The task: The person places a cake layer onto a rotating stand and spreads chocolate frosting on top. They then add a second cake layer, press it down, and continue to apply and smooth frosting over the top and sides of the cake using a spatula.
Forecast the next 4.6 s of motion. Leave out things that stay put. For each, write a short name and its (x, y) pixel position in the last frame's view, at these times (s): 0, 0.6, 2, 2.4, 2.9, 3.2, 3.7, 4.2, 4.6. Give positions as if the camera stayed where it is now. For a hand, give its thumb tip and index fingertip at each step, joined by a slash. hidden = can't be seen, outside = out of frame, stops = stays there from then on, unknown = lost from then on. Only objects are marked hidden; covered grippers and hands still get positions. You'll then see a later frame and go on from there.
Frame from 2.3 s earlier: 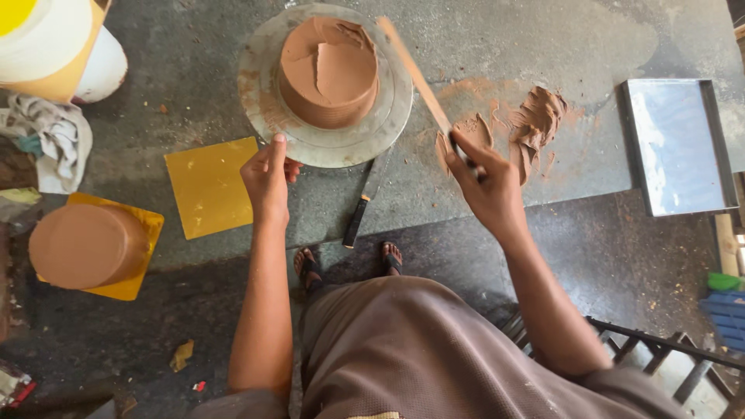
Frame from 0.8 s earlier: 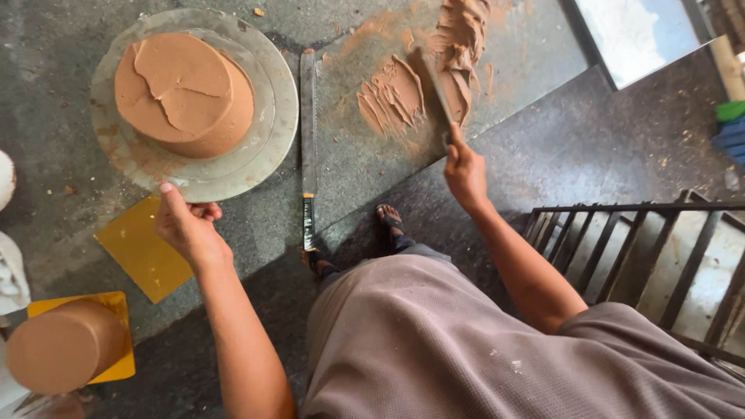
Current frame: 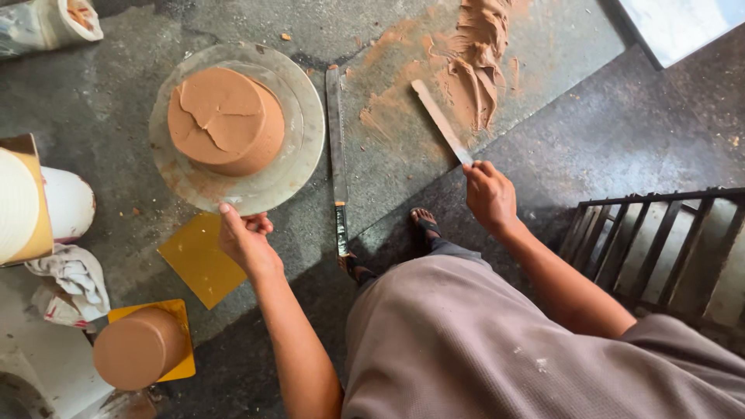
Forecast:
long metal spatula with black handle: (459, 149) (456, 100) (419, 138) (269, 109) (266, 134) (399, 83) (371, 96) (286, 104) (286, 113)
round metal cake turntable: (237, 129) (242, 130) (226, 140) (223, 135) (225, 130) (224, 137) (226, 134) (249, 130) (253, 130)
round chocolate-frosted cake: (225, 120) (229, 120) (218, 123) (219, 117) (221, 114) (221, 119) (222, 118) (244, 117) (248, 117)
left hand: (218, 203)/(245, 201) (219, 205)/(246, 201) (226, 211)/(250, 217) (192, 198)/(216, 205) (196, 194)/(219, 204) (190, 197)/(213, 206) (225, 200)/(246, 203) (211, 193)/(239, 201) (211, 191)/(241, 201)
right hand: (473, 167)/(471, 163) (461, 119)/(461, 105) (438, 164)/(434, 142) (315, 145)/(302, 114) (314, 160)/(301, 136) (424, 125)/(422, 110) (391, 141)/(391, 118) (325, 137)/(311, 107) (326, 143)/(310, 116)

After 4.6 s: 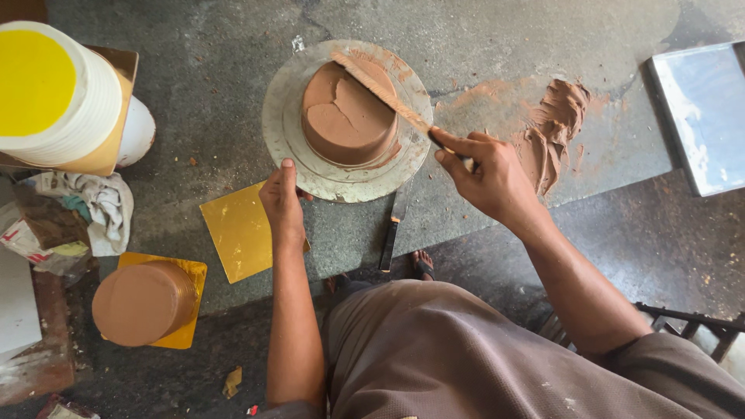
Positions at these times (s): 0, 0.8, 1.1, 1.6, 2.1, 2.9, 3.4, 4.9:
long metal spatula with black handle: (413, 119) (479, 214) (479, 184) (420, 112) (406, 115) (455, 156) (477, 201) (404, 114)
round metal cake turntable: (347, 122) (335, 116) (336, 121) (333, 125) (323, 131) (327, 131) (324, 126) (308, 125)
round chocolate-frosted cake: (349, 109) (340, 102) (339, 105) (336, 111) (327, 118) (331, 119) (329, 114) (317, 112)
left hand: (286, 161)/(304, 181) (356, 190)/(366, 200) (321, 177)/(333, 188) (284, 168)/(302, 180) (316, 194)/(333, 213) (338, 204)/(350, 213) (297, 185)/(325, 199) (328, 193)/(338, 203)
right hand: (438, 157)/(432, 129) (476, 224)/(478, 218) (476, 202)/(477, 189) (443, 155)/(442, 125) (432, 155)/(432, 128) (474, 192)/(470, 173) (481, 220)/(474, 225) (423, 150)/(426, 125)

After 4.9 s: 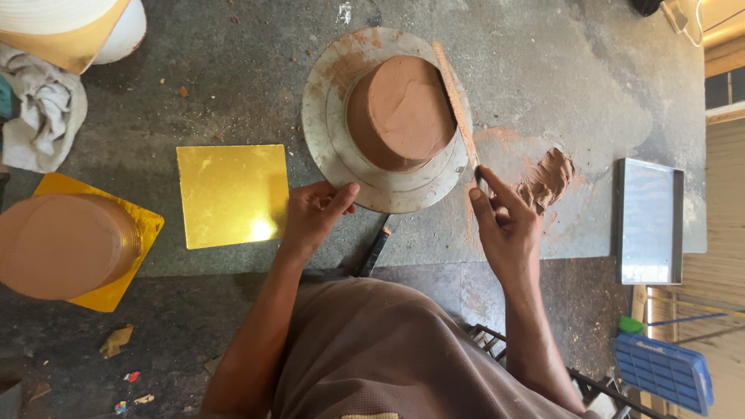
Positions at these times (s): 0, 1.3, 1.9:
long metal spatula with black handle: (469, 149) (438, 205) (493, 236)
round metal cake turntable: (387, 120) (380, 122) (403, 112)
round chocolate-frosted cake: (403, 112) (394, 111) (413, 97)
left hand: (354, 190)/(353, 201) (316, 167)/(322, 176) (235, 195)/(146, 188)
right hand: (474, 192)/(484, 168) (454, 256)/(453, 224) (495, 278)/(496, 245)

